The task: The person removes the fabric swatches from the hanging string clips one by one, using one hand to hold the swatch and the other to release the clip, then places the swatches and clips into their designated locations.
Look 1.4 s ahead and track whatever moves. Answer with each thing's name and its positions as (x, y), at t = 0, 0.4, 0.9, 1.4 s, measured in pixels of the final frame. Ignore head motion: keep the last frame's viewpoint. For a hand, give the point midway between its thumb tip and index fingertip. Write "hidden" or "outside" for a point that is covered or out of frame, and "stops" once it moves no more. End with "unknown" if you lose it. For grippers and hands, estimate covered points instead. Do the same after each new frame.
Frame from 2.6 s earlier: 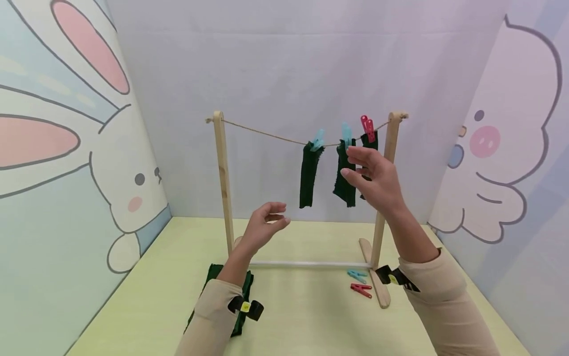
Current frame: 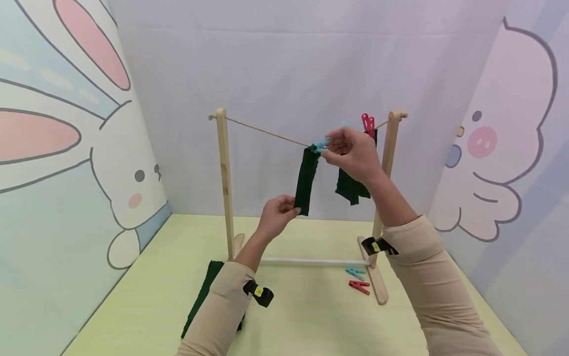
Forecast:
right hand: (327, 145) (330, 147) (336, 139) (341, 143)

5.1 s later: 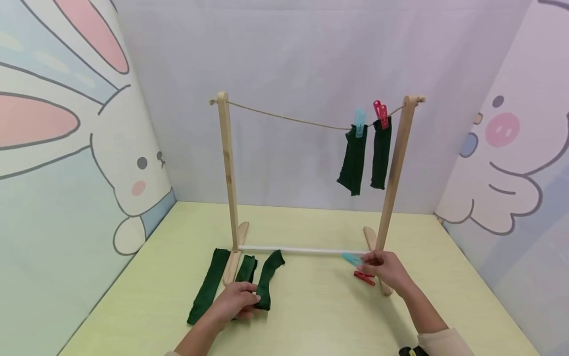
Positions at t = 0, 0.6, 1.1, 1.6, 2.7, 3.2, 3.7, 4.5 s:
dark green fabric strip: (266, 277) (264, 286) (265, 291) (263, 300) stops
light blue clothespin: (352, 259) (356, 274) (353, 284) (349, 284) stops
left hand: (258, 299) (258, 312) (258, 317) (254, 317) (276, 277) (290, 257) (299, 232) (319, 204)
right hand: (363, 268) (368, 281) (365, 290) (360, 292) (371, 260) (378, 232) (386, 203) (394, 158)

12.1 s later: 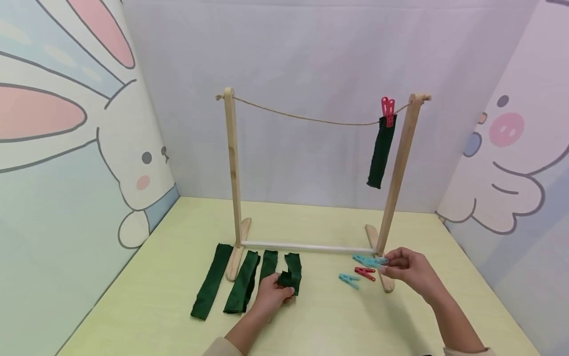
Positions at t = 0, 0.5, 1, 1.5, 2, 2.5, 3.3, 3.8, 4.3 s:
wide dark green fabric strip: (292, 275) (296, 282) (292, 287) stops
light blue clothespin: (377, 262) (382, 276) (385, 290) (390, 294) (397, 299) stops
left hand: (293, 292) (290, 298) (289, 293) (281, 303) (280, 308) (280, 297) (291, 261) (302, 242) (315, 229)
right hand: (388, 268) (394, 284) (399, 298) (405, 301) (412, 307) (417, 278) (426, 228) (427, 205) (430, 176)

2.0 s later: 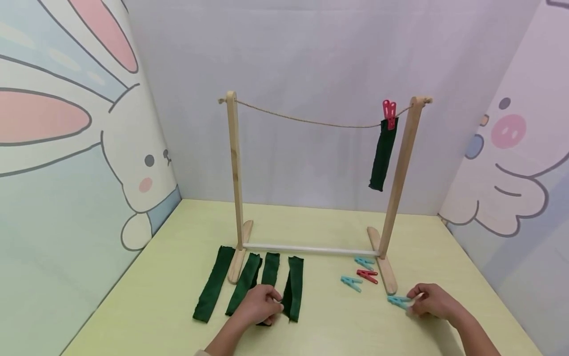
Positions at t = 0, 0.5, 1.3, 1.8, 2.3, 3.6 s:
left hand: (282, 311) (282, 299) (293, 264) (304, 244) (317, 232) (345, 201)
right hand: (415, 310) (419, 281) (429, 230) (429, 207) (432, 178) (431, 106)

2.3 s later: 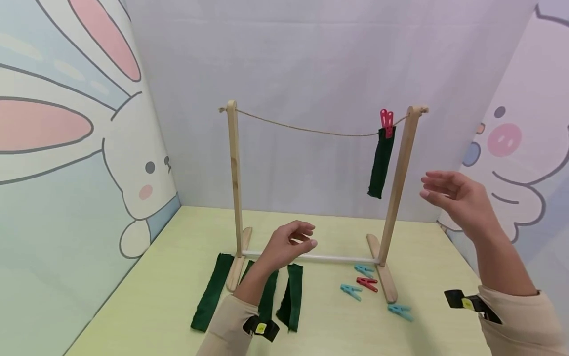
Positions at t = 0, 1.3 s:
left hand: (316, 238) (343, 207)
right hand: (429, 184) (427, 115)

